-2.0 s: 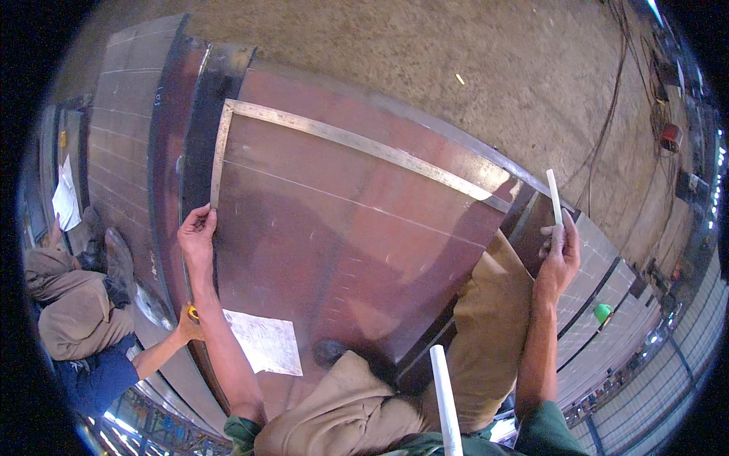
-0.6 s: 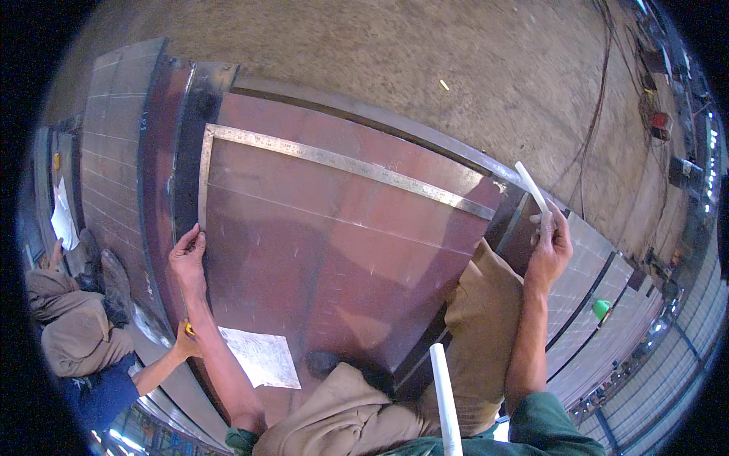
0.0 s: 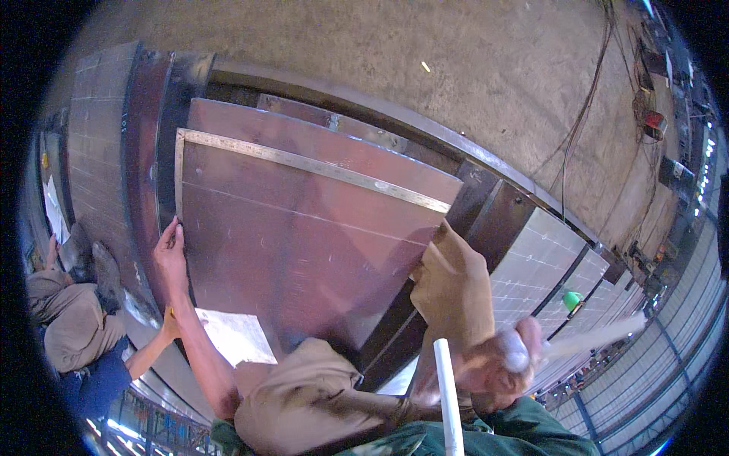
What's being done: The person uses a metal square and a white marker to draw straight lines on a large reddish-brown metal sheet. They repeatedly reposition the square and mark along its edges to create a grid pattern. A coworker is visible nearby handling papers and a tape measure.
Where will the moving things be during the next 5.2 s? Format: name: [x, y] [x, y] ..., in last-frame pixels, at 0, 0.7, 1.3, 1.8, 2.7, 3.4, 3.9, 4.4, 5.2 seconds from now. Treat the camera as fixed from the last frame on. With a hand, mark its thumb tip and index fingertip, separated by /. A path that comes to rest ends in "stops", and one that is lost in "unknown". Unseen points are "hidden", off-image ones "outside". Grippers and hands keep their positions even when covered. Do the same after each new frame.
L-shaped metal square: [279, 156] [253, 182] [270, 186] [263, 178] [279, 172] [267, 191] [263, 187] [263, 184] [271, 149]
flat white chalk marker: [590, 339] [563, 241] [544, 239] [543, 239] [496, 223] [367, 206] [355, 199] [331, 203] [359, 207]
white cigarette: [449, 397] [540, 251] [529, 249] stops
left hand: [179, 226]/[175, 216] [168, 226]/[168, 219] [173, 229]/[172, 224] [180, 231]/[178, 226] [182, 227]/[179, 218] [175, 246]/[170, 240] [179, 243]/[172, 238] [179, 240]/[173, 234] [206, 220]/[200, 216]
right hand: [510, 371]/[494, 384] [563, 256]/[548, 251] [542, 252]/[530, 249] [544, 254]/[536, 251] [497, 239]/[484, 240] [409, 215]/[411, 203] [392, 209]/[396, 199] [370, 213]/[373, 203] [385, 203]/[388, 197]

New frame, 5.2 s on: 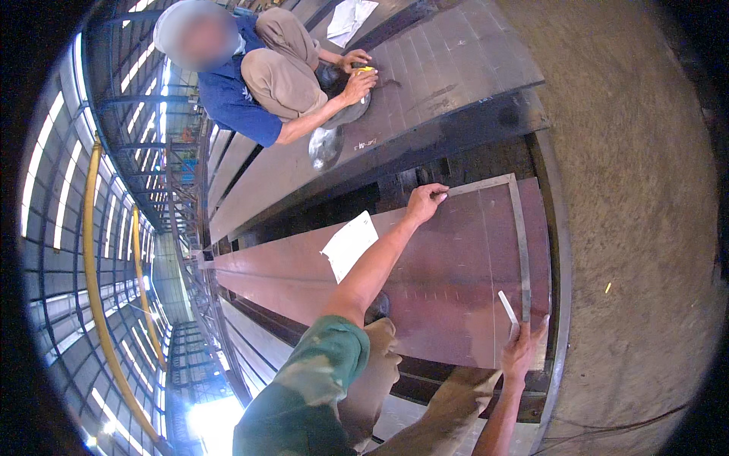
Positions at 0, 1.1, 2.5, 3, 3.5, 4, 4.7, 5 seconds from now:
L-shaped metal square: [522, 234] [516, 237] [506, 235] [511, 231] [503, 229] [505, 231] [511, 229] [516, 228]
flat white chalk marker: [509, 310] [503, 336] [579, 386] [582, 388] [582, 378] [584, 369] [587, 359] [589, 358]
left hand: [446, 195]/[446, 188] [435, 188]/[437, 180] [437, 183]/[438, 176] [433, 181]/[437, 174] [430, 181]/[433, 174] [430, 182]/[433, 174] stops
right hand: [519, 326]/[522, 324] [506, 356]/[515, 348] [564, 395]/[564, 390] [569, 388]/[571, 384] [567, 382]/[570, 377] [568, 375]/[571, 370] [571, 366]/[573, 362] [573, 365]/[575, 360]

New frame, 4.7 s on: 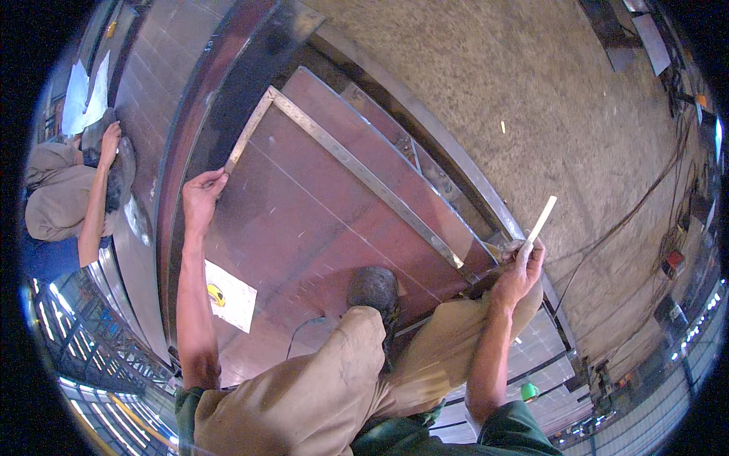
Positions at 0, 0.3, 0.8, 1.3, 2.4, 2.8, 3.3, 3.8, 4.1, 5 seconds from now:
L-shaped metal square: [342, 154] [346, 149] [354, 144] [359, 146] [361, 147] [361, 147] [352, 138] [337, 129] [345, 130] [358, 139]
flat white chalk marker: [540, 223] [541, 221] [540, 219] [537, 217] [533, 215] [471, 155] [299, 100] [278, 101] [281, 101] [374, 185]
right hand: [527, 244]/[526, 237] [529, 240]/[526, 234] [528, 239]/[525, 231] [526, 237]/[520, 233] [524, 236]/[520, 229] [489, 196]/[490, 175] [331, 124]/[316, 96] [313, 129]/[293, 103] [313, 126]/[302, 107] [408, 220]/[391, 190]

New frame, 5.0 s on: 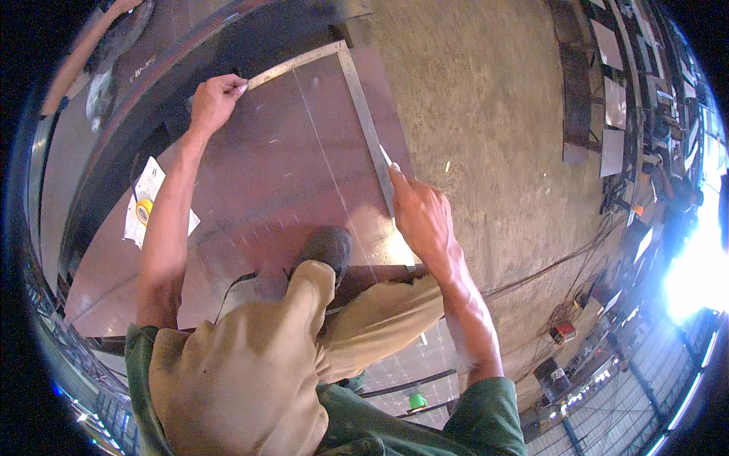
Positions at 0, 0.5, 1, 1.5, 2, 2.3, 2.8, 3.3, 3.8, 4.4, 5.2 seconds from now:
L-shaped metal square: [367, 121] [368, 124] [367, 124] [368, 125] [368, 128] [365, 125] [364, 124] [366, 125] [366, 126] [358, 128] [271, 125]
flat white chalk marker: [386, 158] [404, 211] [411, 243] [418, 266] [419, 273] [418, 274] [419, 276] [419, 278] [421, 288] [429, 276] [471, 285]
left hand: [244, 86]/[245, 81] [244, 84]/[242, 79] [243, 83]/[240, 79] [243, 83]/[242, 78] [242, 83]/[240, 77] [241, 82]/[239, 78] [241, 83]/[239, 78] [242, 83]/[239, 79] [241, 82]/[240, 78] [238, 84]/[237, 78] [153, 107]/[160, 102]
right hand: [401, 195]/[397, 168] [419, 248]/[415, 220] [426, 279]/[423, 252] [430, 296]/[427, 271] [428, 305]/[426, 281] [428, 307]/[426, 285] [427, 309]/[426, 286] [426, 310]/[426, 286] [428, 310]/[428, 290] [433, 305]/[437, 282] [459, 299]/[466, 291]

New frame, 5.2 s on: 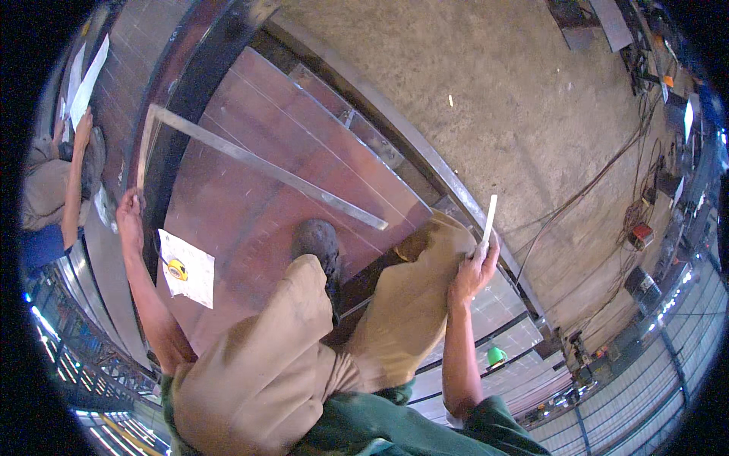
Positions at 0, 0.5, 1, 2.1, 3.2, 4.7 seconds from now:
L-shaped metal square: [237, 153] [193, 159] [221, 234] [260, 168] [257, 172] [255, 173]
flat white chalk marker: [490, 222] [455, 266] [445, 273] [406, 396] [396, 312] [360, 238]
left hand: [136, 198]/[140, 191] [142, 286]/[141, 279] [136, 297]/[138, 291] [173, 186]/[176, 182] [170, 199]/[174, 187] [170, 203]/[170, 196]
right hand: [481, 243]/[487, 231] [450, 287]/[452, 273] [439, 291]/[432, 292] [389, 395]/[387, 389] [387, 328]/[382, 319] [357, 262]/[354, 253]

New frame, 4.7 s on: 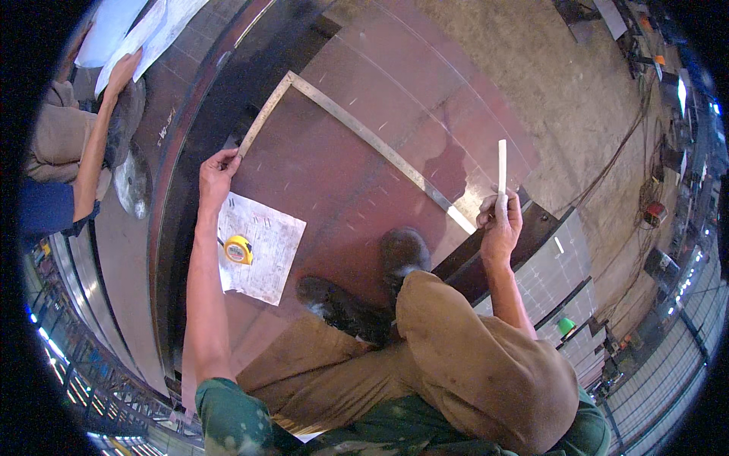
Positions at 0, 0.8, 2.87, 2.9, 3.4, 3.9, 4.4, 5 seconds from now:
flat white chalk marker: [502, 171] [494, 158] [476, 158] [474, 157] [475, 137] [432, 104] [346, 79] [338, 69]
right hand: [502, 196]/[495, 189] [495, 184]/[486, 177] [481, 183]/[473, 177] [480, 183]/[473, 176] [492, 162]/[486, 147] [464, 125]/[453, 116] [377, 96]/[364, 78] [365, 81]/[353, 64]

